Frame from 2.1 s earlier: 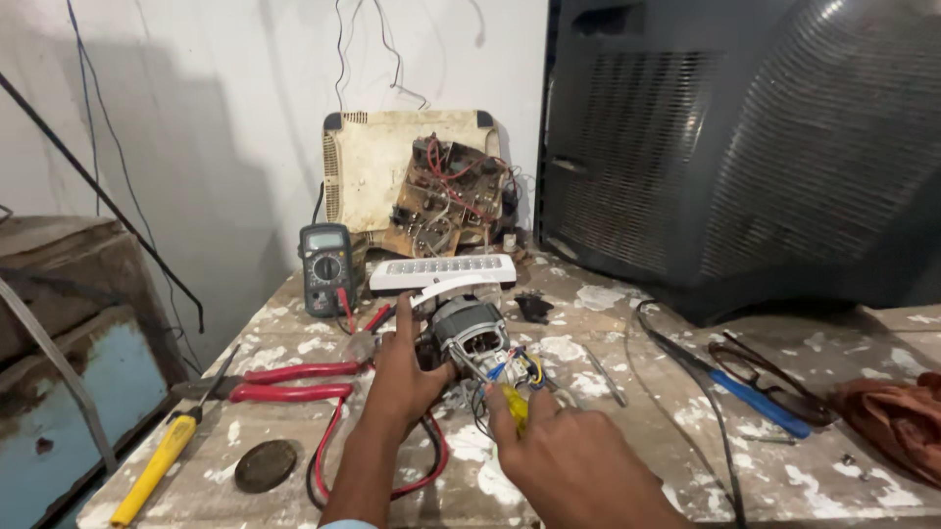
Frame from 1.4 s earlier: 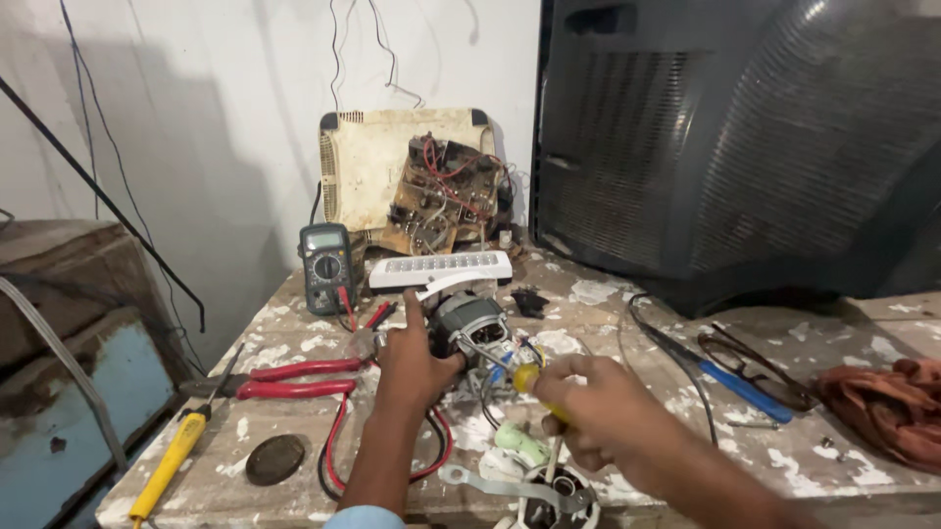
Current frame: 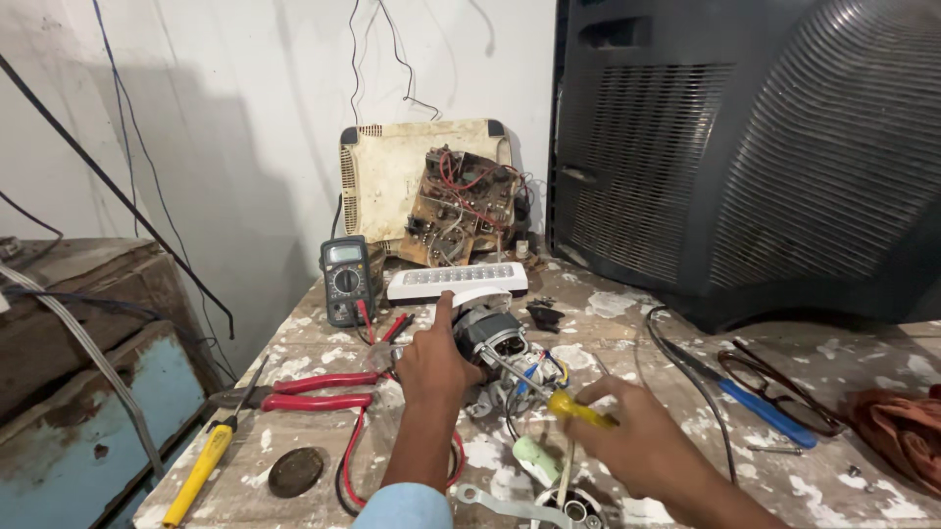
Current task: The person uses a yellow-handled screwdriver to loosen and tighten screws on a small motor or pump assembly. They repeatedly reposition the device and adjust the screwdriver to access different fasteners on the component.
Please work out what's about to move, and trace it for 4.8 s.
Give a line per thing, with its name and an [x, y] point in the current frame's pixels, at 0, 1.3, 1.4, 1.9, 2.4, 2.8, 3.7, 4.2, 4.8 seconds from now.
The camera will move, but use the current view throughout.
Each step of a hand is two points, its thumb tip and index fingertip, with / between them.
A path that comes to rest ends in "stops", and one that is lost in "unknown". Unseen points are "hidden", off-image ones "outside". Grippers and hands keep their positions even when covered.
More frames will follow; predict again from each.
right hand: [567, 420]/[582, 406] [570, 408]/[555, 409] [574, 401]/[553, 406] [593, 438]/[575, 393] [607, 476]/[562, 397] [605, 476]/[559, 403] [609, 467]/[562, 402] [615, 466]/[561, 404] [604, 469]/[568, 403]

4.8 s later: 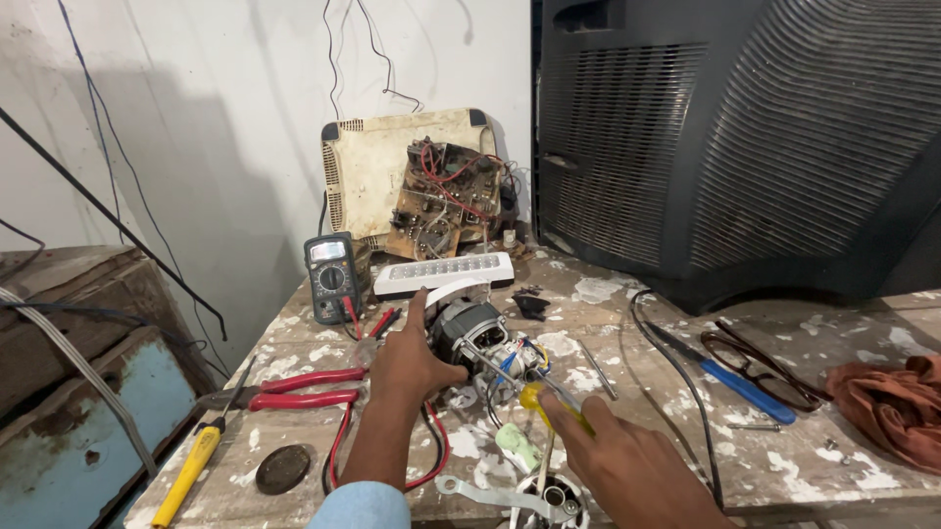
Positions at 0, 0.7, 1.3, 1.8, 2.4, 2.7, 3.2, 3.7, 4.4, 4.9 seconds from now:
left hand: [462, 381]/[416, 292] [461, 373]/[420, 290] [466, 371]/[424, 288] [467, 371]/[424, 288] [466, 372]/[425, 287] [466, 372]/[424, 286] [465, 367]/[427, 274] [465, 370]/[425, 288] stops
right hand: [584, 452]/[548, 389] [608, 465]/[552, 388] [561, 454]/[556, 397] [552, 421]/[544, 430] [563, 437]/[571, 413] [567, 461]/[547, 391] [592, 432]/[543, 379] [589, 462]/[547, 408] [542, 446]/[548, 404] [544, 423]/[541, 442]

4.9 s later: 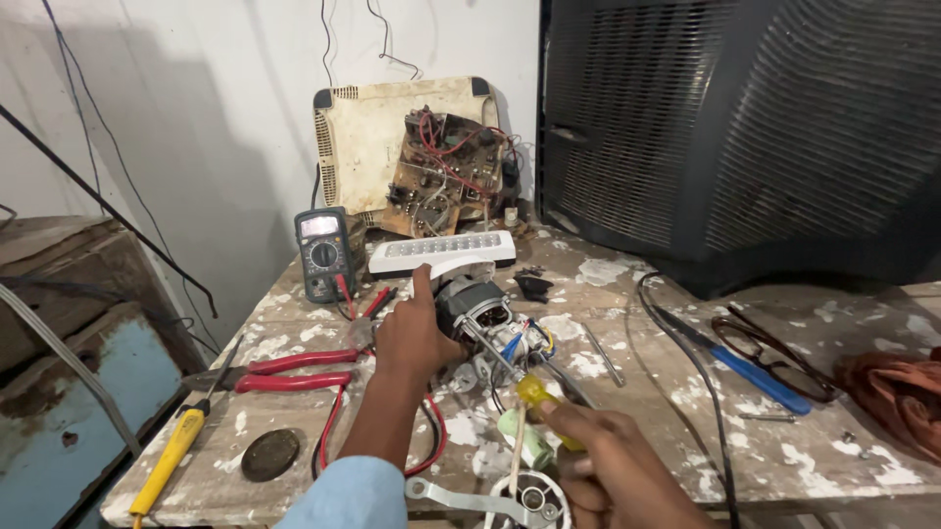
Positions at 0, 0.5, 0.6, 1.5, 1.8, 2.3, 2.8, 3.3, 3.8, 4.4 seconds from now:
yellow-handled screwdriver: [528, 388] [612, 383] [635, 389] [803, 376] [810, 403] [784, 405] [829, 389] [778, 316] [568, 267] [554, 293]
left hand: [463, 355]/[423, 268] [451, 374]/[401, 275] [455, 368]/[398, 280] [793, 469]/[768, 439] [749, 438]/[756, 433] [752, 434]/[758, 425] [800, 421]/[810, 394] [671, 296]/[660, 268] [458, 369]/[377, 284] [465, 344]/[418, 286]
right hand: [548, 414]/[544, 433] [630, 420]/[622, 432] [646, 429]/[636, 420] [819, 426]/[824, 395] [829, 438]/[824, 401] [823, 448]/[805, 408] [850, 433]/[847, 398] [749, 357]/[737, 365] [551, 295]/[553, 300] [533, 308]/[525, 312]

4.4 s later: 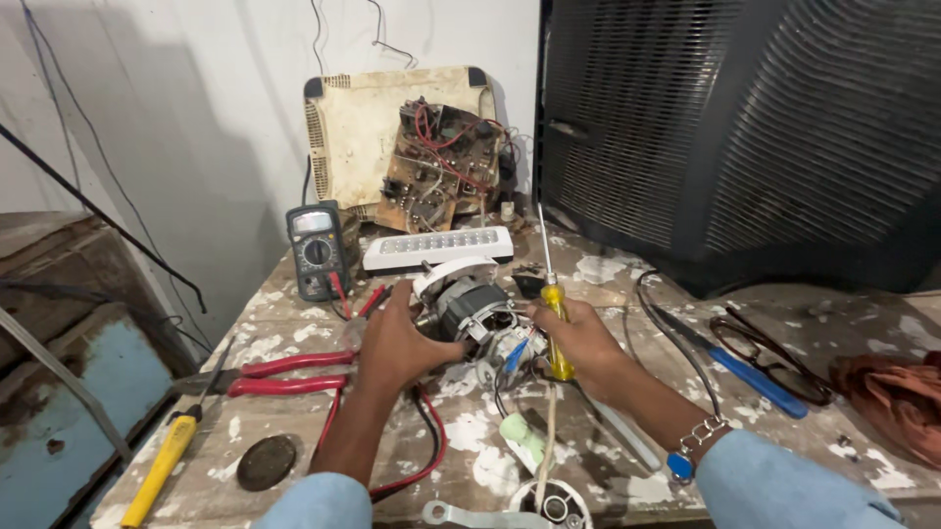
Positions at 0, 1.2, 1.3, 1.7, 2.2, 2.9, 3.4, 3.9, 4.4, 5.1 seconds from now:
yellow-handled screwdriver: [553, 295] [563, 326] [573, 329] [541, 323] [487, 338] [546, 323] [606, 327] [601, 329] [576, 335] [570, 347]
small fan motor assembly: [476, 312] [482, 330] [480, 331] [476, 330] [465, 320] [485, 314] [488, 316] [486, 314] [475, 326] [485, 346]
left hand: [464, 347]/[416, 287] [478, 332]/[457, 279] [479, 331]/[457, 274] [468, 328]/[445, 259] [444, 343]/[445, 271] [471, 363]/[470, 285] [461, 359]/[468, 285] [461, 350]/[464, 289] [454, 291]/[433, 272] [512, 304]/[485, 257]
right hand: [532, 311]/[524, 314] [551, 349]/[549, 353] [562, 352]/[561, 352] [522, 342]/[523, 342] [485, 367]/[502, 361] [522, 346]/[530, 347] [571, 339]/[566, 344] [568, 341]/[564, 346] [544, 346]/[540, 352] [536, 359]/[536, 369]

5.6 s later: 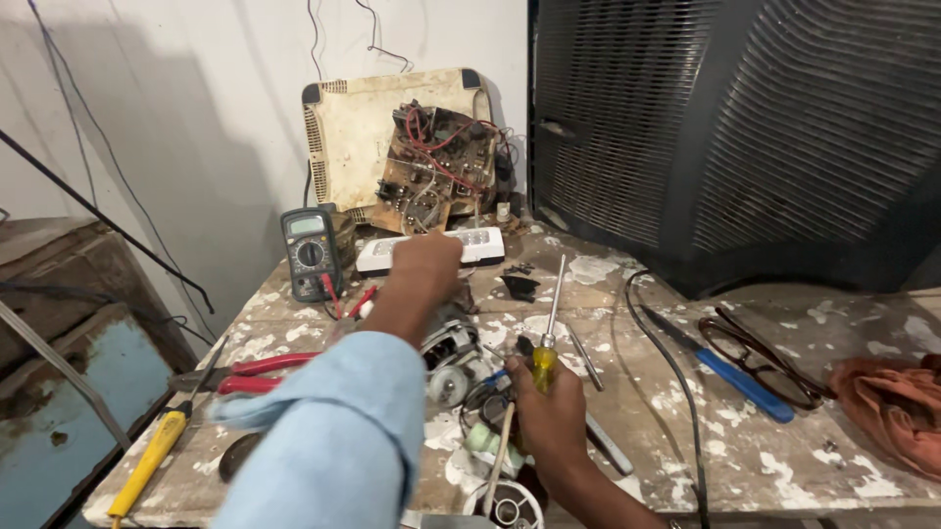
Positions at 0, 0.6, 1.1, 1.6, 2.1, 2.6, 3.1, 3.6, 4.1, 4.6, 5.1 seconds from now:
yellow-handled screwdriver: [545, 353] [584, 308] [579, 310] [586, 309] [581, 313] [563, 304] [528, 276] [533, 295] [516, 327] [523, 326] [496, 340]
small fan motor assembly: [454, 350] [442, 298] [471, 288] [468, 296] [465, 295] [462, 296] [447, 276] [444, 290] [439, 308] [452, 305] [446, 318]
long metal screw: hidden hidden hidden hidden hidden hidden [474, 270] [475, 293] [461, 319] [464, 321] hidden
left hand: [454, 284]/[448, 263] [413, 251]/[395, 240] [422, 261]/[408, 261] [428, 272]/[414, 281] [422, 263]/[413, 275] [424, 239]/[410, 282] [405, 254]/[434, 259] [402, 267]/[418, 274] [421, 254]/[421, 271] [422, 267]/[422, 270] [417, 272]/[411, 272]
right hand: [512, 362]/[514, 378] [544, 314]/[543, 315] [554, 320]/[552, 321] [553, 304]/[552, 308] [547, 309]/[548, 320] [528, 307]/[522, 313] [490, 286]/[491, 294] [493, 305]/[487, 312] [479, 335]/[478, 340] [489, 337]/[494, 331] [472, 359]/[479, 345]

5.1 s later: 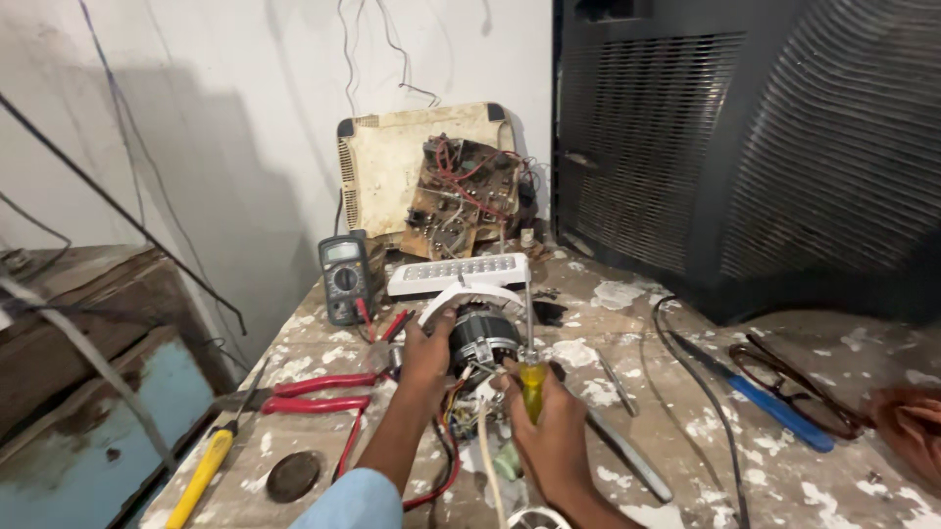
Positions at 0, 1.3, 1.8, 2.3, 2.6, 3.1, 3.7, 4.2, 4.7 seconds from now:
yellow-handled screwdriver: [531, 364] [481, 378] [477, 384] [489, 374] [486, 372] [482, 382] [492, 379] [478, 389] [519, 361]
small fan motor assembly: [481, 342] [447, 356] stops
white plastic fan neck with metal link: [538, 522] outside outside outside outside outside outside outside outside
left hand: [453, 297]/[445, 298] [443, 403]/[426, 370] [449, 394]/[433, 367] [454, 393]/[442, 363] [457, 396]/[444, 365] [455, 401]/[444, 367] [459, 392]/[443, 368] [440, 406]/[448, 360] [449, 410]/[450, 361]
right hand: [508, 383]/[514, 370] [462, 397]/[475, 388] [470, 403]/[484, 399] [471, 389]/[492, 391] [470, 388]/[485, 381] [462, 393]/[472, 380] [468, 387]/[483, 376] [458, 392]/[471, 376] [497, 382]/[527, 357]

